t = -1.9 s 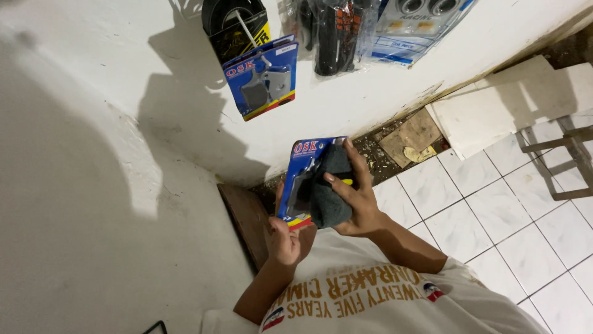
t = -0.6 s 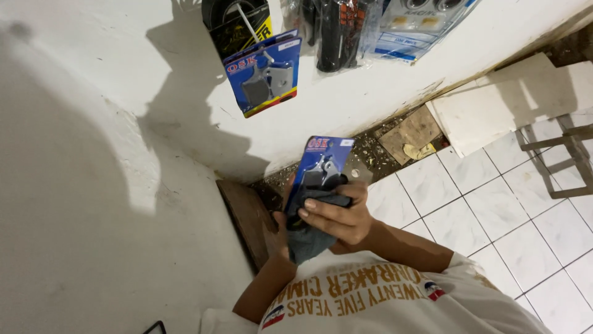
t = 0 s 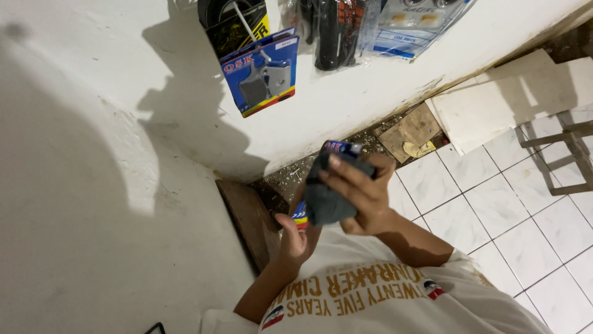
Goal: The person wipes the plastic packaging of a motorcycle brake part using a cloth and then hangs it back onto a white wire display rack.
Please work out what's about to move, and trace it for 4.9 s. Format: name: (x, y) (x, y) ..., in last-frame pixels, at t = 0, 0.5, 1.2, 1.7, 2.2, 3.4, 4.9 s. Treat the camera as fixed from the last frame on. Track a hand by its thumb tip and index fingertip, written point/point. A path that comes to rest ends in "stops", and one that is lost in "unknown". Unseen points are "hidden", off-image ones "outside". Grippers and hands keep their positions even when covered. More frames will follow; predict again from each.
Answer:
dark grey cloth: (328, 193) (325, 205) (334, 189) (331, 197) (347, 179) (321, 193) (348, 189)
blue OSK brake pad pack: (320, 182) (317, 180) (317, 182) (321, 179) (318, 192) (319, 166) (312, 181)
left hand: (275, 214)/(312, 190) (270, 214)/(303, 183) (304, 207)/(314, 181) (307, 210)/(314, 184) (315, 214)/(318, 187) (309, 211)/(303, 186) (289, 208)/(302, 179)
right hand: (335, 206)/(320, 180) (333, 217)/(325, 182) (342, 196)/(339, 161) (339, 210)/(330, 177) (352, 192)/(347, 158) (331, 195)/(329, 164) (359, 203)/(351, 174)

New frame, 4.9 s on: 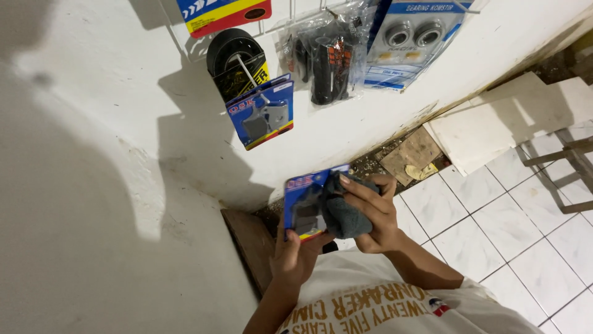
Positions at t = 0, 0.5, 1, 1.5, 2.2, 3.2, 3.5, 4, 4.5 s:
dark grey cloth: (345, 210) (344, 212) (344, 210) (354, 205) (346, 163) (331, 87) (329, 94) (384, 118) (369, 126)
blue OSK brake pad pack: (311, 204) (313, 206) (305, 203) (312, 208) (305, 207) (254, 207) (226, 214) (165, 198) (161, 195)
blue OSK brake pad pack: (225, 14) (225, 14) (225, 14) (225, 14) (225, 14) (225, 14) (239, 33) (287, 69) (271, 57)
left hand: (291, 231)/(302, 202) (291, 233)/(300, 203) (282, 233)/(299, 201) (285, 233)/(305, 200) (270, 233)/(295, 200) (239, 225)/(227, 198) (221, 231)/(191, 199) (174, 218)/(133, 199) (172, 217)/(127, 201)
right hand: (356, 222)/(347, 195) (354, 220)/(344, 193) (353, 217)/(346, 193) (358, 213)/(349, 189) (351, 173)/(354, 141) (299, 65)/(299, 26) (283, 65)/(274, 70) (347, 86)/(337, 90) (329, 97)/(327, 103)

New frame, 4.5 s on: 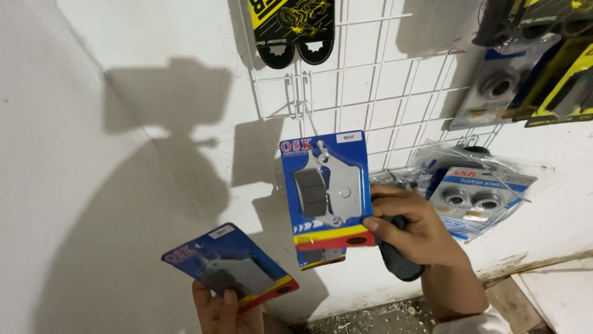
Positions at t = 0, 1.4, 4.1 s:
dark grey cloth: (398, 255) (465, 302) (422, 307)
blue OSK brake pad pack: (230, 267) (351, 213) (333, 154)
blue OSK brake pad pack: (327, 190) (479, 233) (339, 289)
left hand: (232, 287)/(208, 265) (333, 237)/(329, 221) outside/(331, 332)
right hand: (367, 224)/(365, 228) (492, 265)/(478, 247) (424, 301)/(417, 278)

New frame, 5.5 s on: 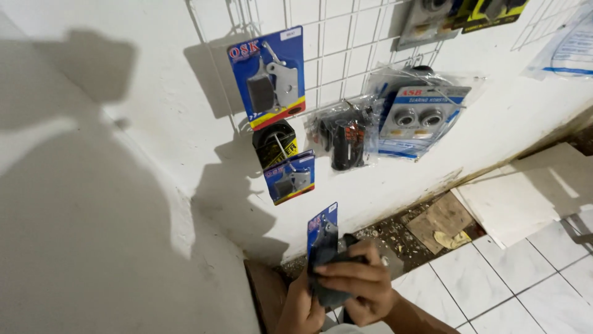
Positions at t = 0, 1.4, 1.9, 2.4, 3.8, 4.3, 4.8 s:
dark grey cloth: (334, 281) (329, 264) (317, 267) (315, 263) (331, 248) (343, 237) (345, 244)
blue OSK brake pad pack: (323, 243) (318, 242) (309, 235) (302, 232) (311, 241) (303, 251) (306, 249)
left hand: (321, 285)/(323, 261) (318, 278)/(321, 262) (312, 279)/(314, 266) (305, 274)/(289, 254) (310, 273)/(308, 255) (302, 276)/(303, 256) (303, 277)/(303, 260)
right hand: (346, 284)/(327, 274) (337, 270)/(330, 252) (318, 290)/(313, 270) (320, 284)/(325, 249) (331, 267)/(324, 236) (344, 243)/(340, 214) (345, 254)/(336, 224)

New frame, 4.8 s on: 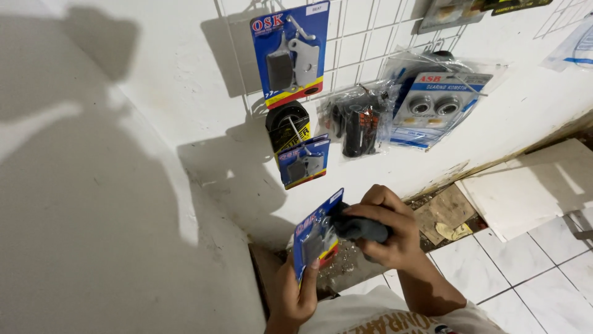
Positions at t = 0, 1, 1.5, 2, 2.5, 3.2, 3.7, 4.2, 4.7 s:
dark grey cloth: (359, 228) (352, 218) (338, 212) (321, 256) (320, 248) (329, 255) (333, 222) (335, 214) (332, 217)
blue OSK brake pad pack: (318, 234) (307, 228) (315, 229) (310, 221) (312, 221) (307, 226) (313, 228) (316, 230) (314, 226)
left hand: (314, 261)/(314, 244) (307, 256)/(305, 235) (314, 253)/(310, 238) (315, 255)/(309, 234) (313, 257)/(309, 243) (310, 256)/(309, 251) (311, 254)/(310, 256) (320, 262)/(320, 257) (314, 261)/(313, 244)
right hand: (359, 238)/(351, 208) (353, 224)/(337, 199) (340, 218)/(331, 193) (314, 267)/(307, 240) (312, 273)/(305, 244) (324, 265)/(317, 244) (330, 249)/(325, 219) (333, 229)/(328, 200) (330, 225)/(330, 199)

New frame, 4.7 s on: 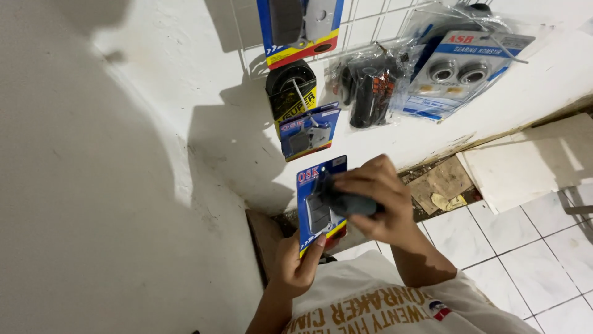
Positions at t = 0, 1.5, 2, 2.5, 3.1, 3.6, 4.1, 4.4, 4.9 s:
dark grey cloth: (345, 199) (335, 228) (337, 231) (334, 228) (348, 199) (335, 218) (340, 230) (338, 230) (347, 219)
blue OSK brake pad pack: (322, 204) (299, 201) (305, 201) (314, 203) (323, 205) (311, 198) (316, 199) (307, 198) (305, 199)
left hand: (320, 240)/(320, 223) (309, 238)/(311, 225) (306, 238)/(307, 225) (312, 238)/(313, 227) (318, 235)/(321, 225) (313, 231)/(317, 223) (314, 236)/(315, 224) (310, 236)/(314, 226) (304, 231)/(310, 223)
right hand: (342, 208)/(345, 181) (337, 234)/(334, 205) (338, 243)/(335, 215) (325, 247)/(324, 223) (343, 206)/(347, 181) (332, 227)/(330, 205) (336, 243)/(327, 225) (338, 235)/(335, 214) (344, 233)/(336, 215)

